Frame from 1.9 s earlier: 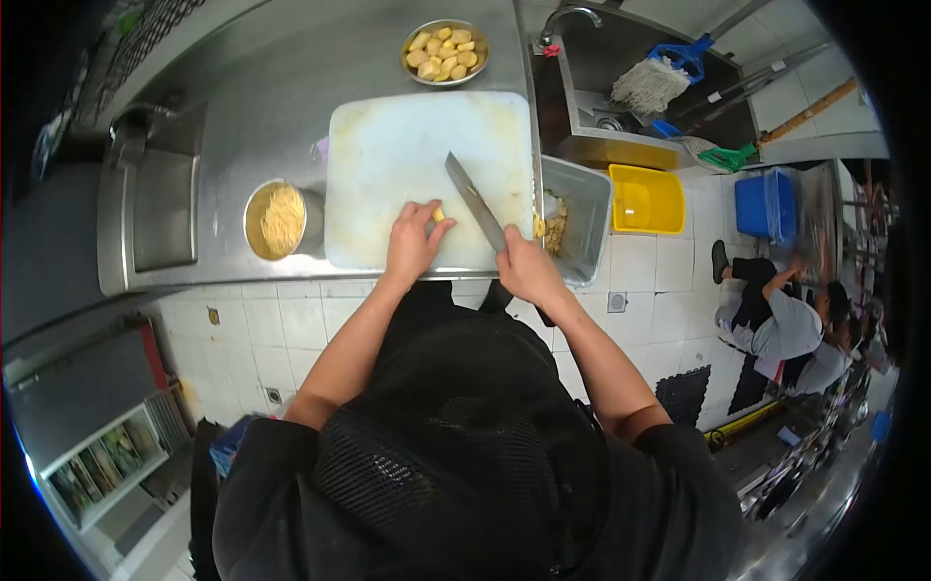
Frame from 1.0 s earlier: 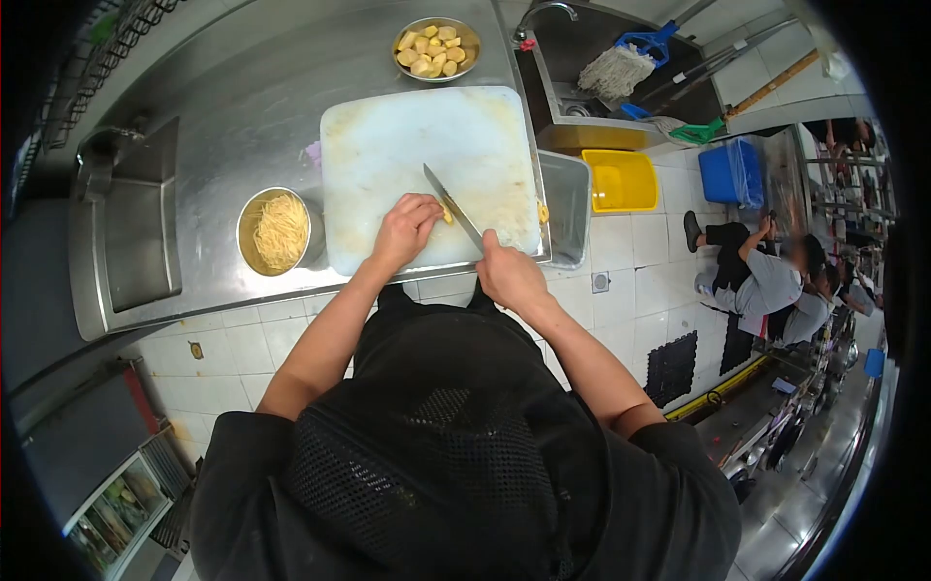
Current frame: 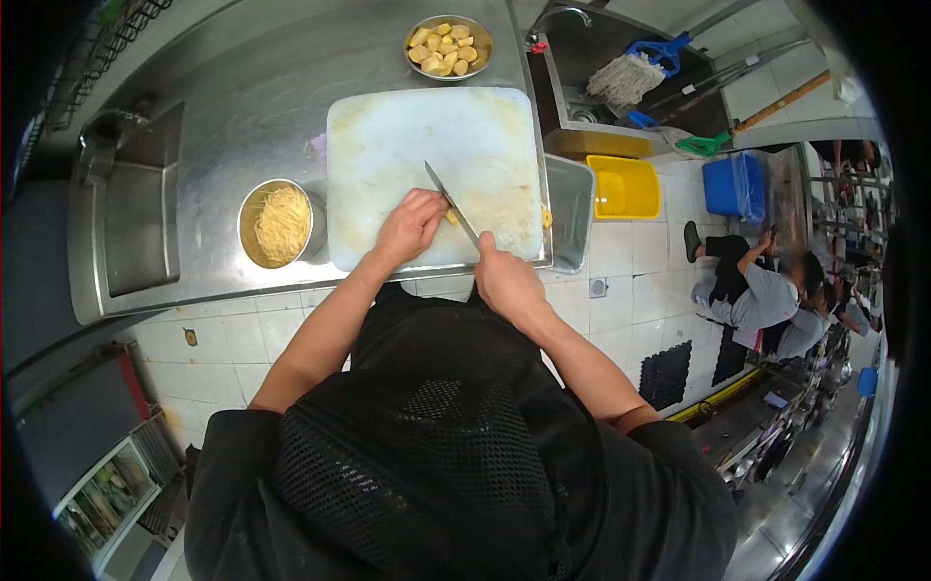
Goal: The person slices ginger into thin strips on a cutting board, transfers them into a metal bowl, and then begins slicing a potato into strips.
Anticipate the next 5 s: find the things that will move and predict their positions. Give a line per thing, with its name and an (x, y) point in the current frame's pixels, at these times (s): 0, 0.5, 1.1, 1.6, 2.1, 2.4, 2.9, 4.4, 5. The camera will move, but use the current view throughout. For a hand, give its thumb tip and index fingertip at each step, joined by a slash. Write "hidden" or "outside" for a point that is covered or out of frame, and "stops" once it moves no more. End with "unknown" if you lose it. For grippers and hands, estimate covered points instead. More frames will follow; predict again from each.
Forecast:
steel cleaver with dark handle: (455, 209) (453, 205) (449, 198) (458, 211) (440, 185) (458, 210) (454, 207) (441, 184) (474, 210)
right hand: (483, 259)/(487, 248) (481, 254)/(487, 242) (477, 245)/(483, 233) (483, 261)/(488, 247) (467, 236)/(470, 223) (487, 260)/(491, 247) (479, 256)/(483, 243) (461, 232)/(469, 221) (485, 242)/(496, 241)

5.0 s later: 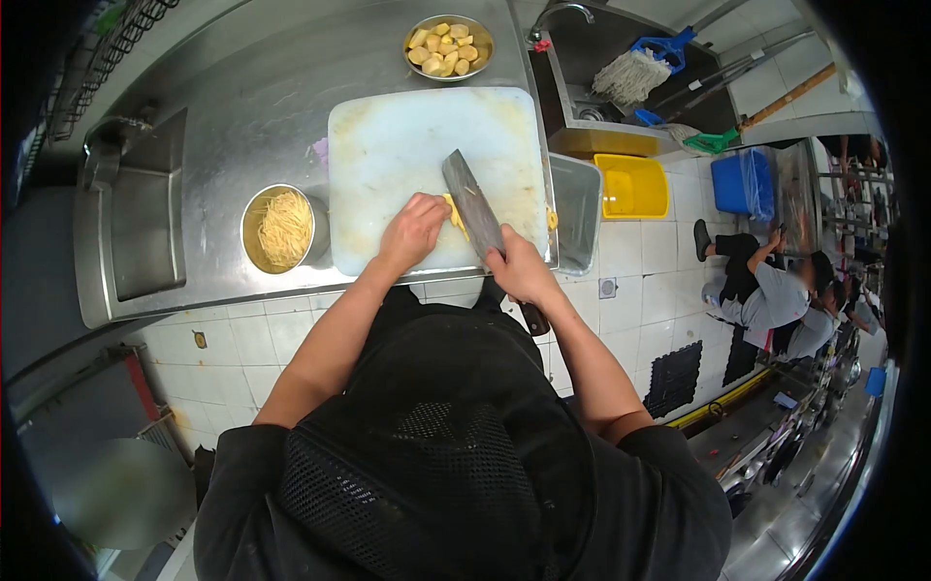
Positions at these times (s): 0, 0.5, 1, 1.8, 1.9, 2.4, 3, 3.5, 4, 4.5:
steel cleaver with dark handle: (477, 212) (480, 223) (465, 213) (501, 200) (495, 204) (488, 208) (477, 200) (460, 176) (463, 181) (466, 189)
left hand: (439, 215)/(447, 208) (439, 215)/(450, 204) (438, 215)/(448, 205) (475, 226)/(462, 180) (479, 227)/(466, 183) (476, 226)/(465, 187) (454, 219)/(464, 205) stops
right hand: (489, 245)/(500, 243) (493, 254)/(503, 252) (480, 247)/(490, 239) (520, 242)/(527, 231) (516, 247)/(522, 236) (510, 253)/(517, 244) (505, 248)/(510, 236) (487, 221)/(490, 212) (490, 230)/(492, 219) (487, 231)/(490, 221)

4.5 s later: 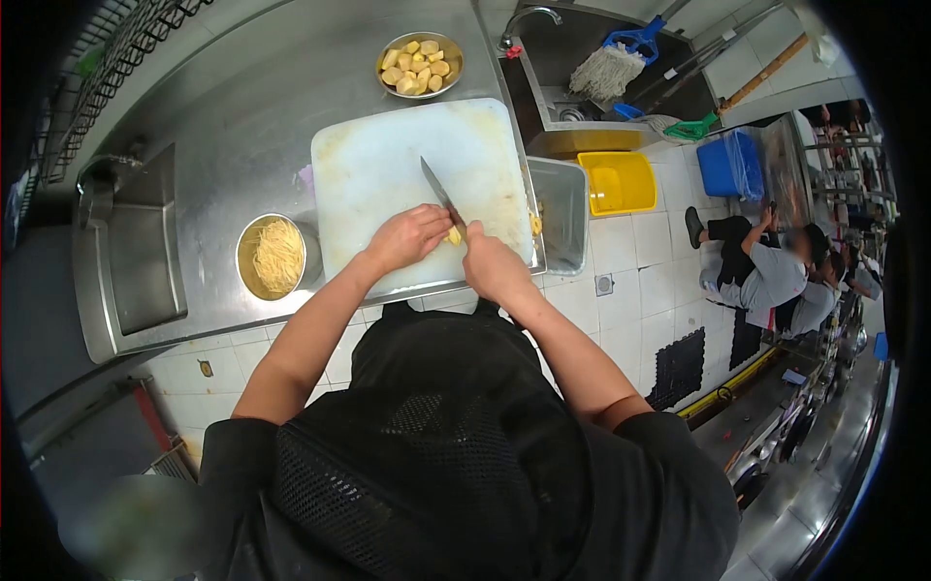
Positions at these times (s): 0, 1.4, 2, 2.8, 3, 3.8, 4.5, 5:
steel cleaver with dark handle: (448, 203) (442, 214) (435, 208) (434, 207) (434, 209) (432, 199) (427, 197) (451, 184)
left hand: (441, 232)/(449, 220) (427, 230)/(434, 220) (428, 232)/(437, 225) (428, 233)/(437, 226) (425, 230)/(434, 223) (424, 230)/(433, 223) (423, 232)/(430, 224) (417, 232)/(424, 223)
right hand: (472, 242)/(474, 232) (475, 261)/(473, 251) (465, 251)/(465, 244) (465, 253)/(466, 241) (463, 244)/(462, 232) (458, 245)/(459, 231) (447, 245)/(451, 230) (468, 231)/(473, 212)

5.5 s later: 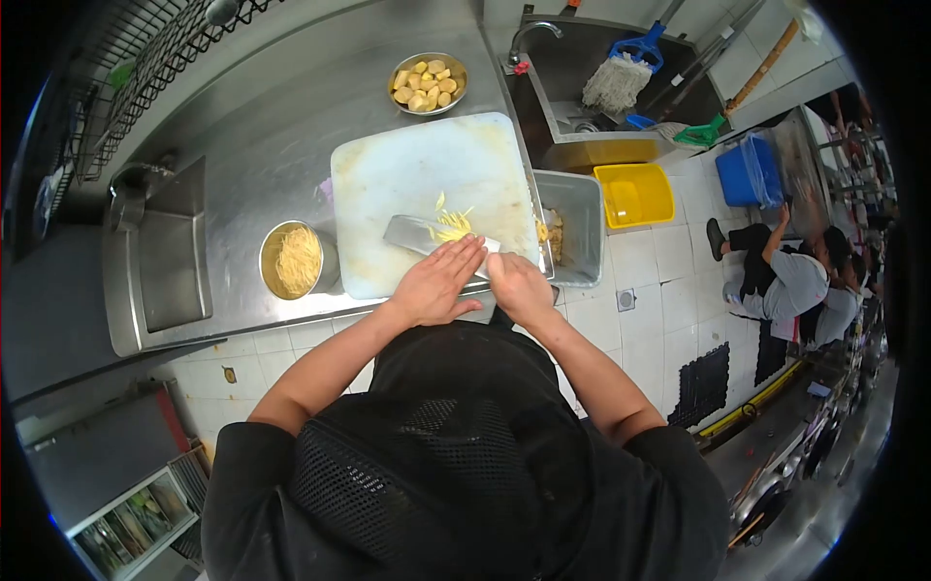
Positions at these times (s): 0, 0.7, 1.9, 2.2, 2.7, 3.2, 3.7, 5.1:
steel cleaver with dark handle: (433, 240) (538, 265) (474, 268) (479, 260) (476, 243) (453, 242) (436, 230) (419, 201)
small yellow peeled ginger piece: (452, 227) (456, 228) (473, 221) stops
left hand: (480, 300)/(480, 244) (431, 229)/(428, 222) (432, 192)/(435, 187) (434, 189)/(436, 189) (408, 223)/(406, 222) (428, 235)/(430, 231) (423, 235)/(428, 229) (420, 240)/(425, 235)
right hand: (495, 271)/(493, 259) (570, 302)/(581, 294) (499, 299)/(504, 304) (497, 291)/(500, 295) (504, 269)/(514, 269) (479, 282)/(486, 275) (462, 278)/(464, 269) (439, 236)/(443, 227)

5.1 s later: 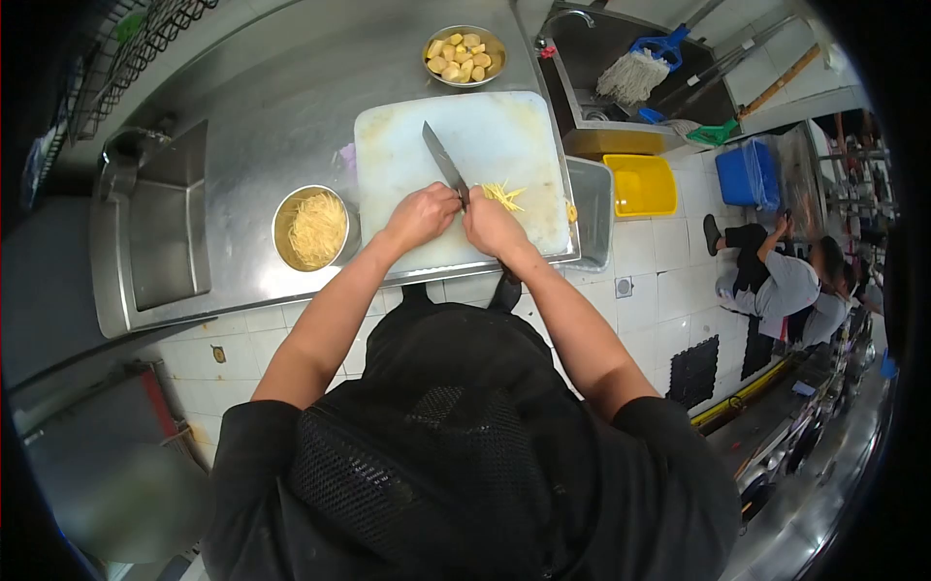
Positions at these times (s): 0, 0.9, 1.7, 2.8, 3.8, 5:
steel cleaver with dark handle: (451, 173) (489, 215) (516, 193) (484, 195) (468, 209) (455, 193)
small yellow peeled ginger piece: (500, 196) (501, 198) (531, 189) (517, 185) stops
rounded tan peeled ginger chunk: hidden hidden hidden (482, 210) (462, 216) (466, 207)
left hand: (449, 213)/(454, 208) (415, 141)/(414, 136) (450, 78)/(451, 68) (478, 206)/(482, 198) (457, 212)/(459, 205) (455, 213)/(459, 204)
right hand: (471, 211)/(474, 201) (506, 244)/(513, 244) (524, 231)/(531, 231) (510, 238)/(513, 224) (504, 257)/(506, 247) (487, 242)/(491, 231)

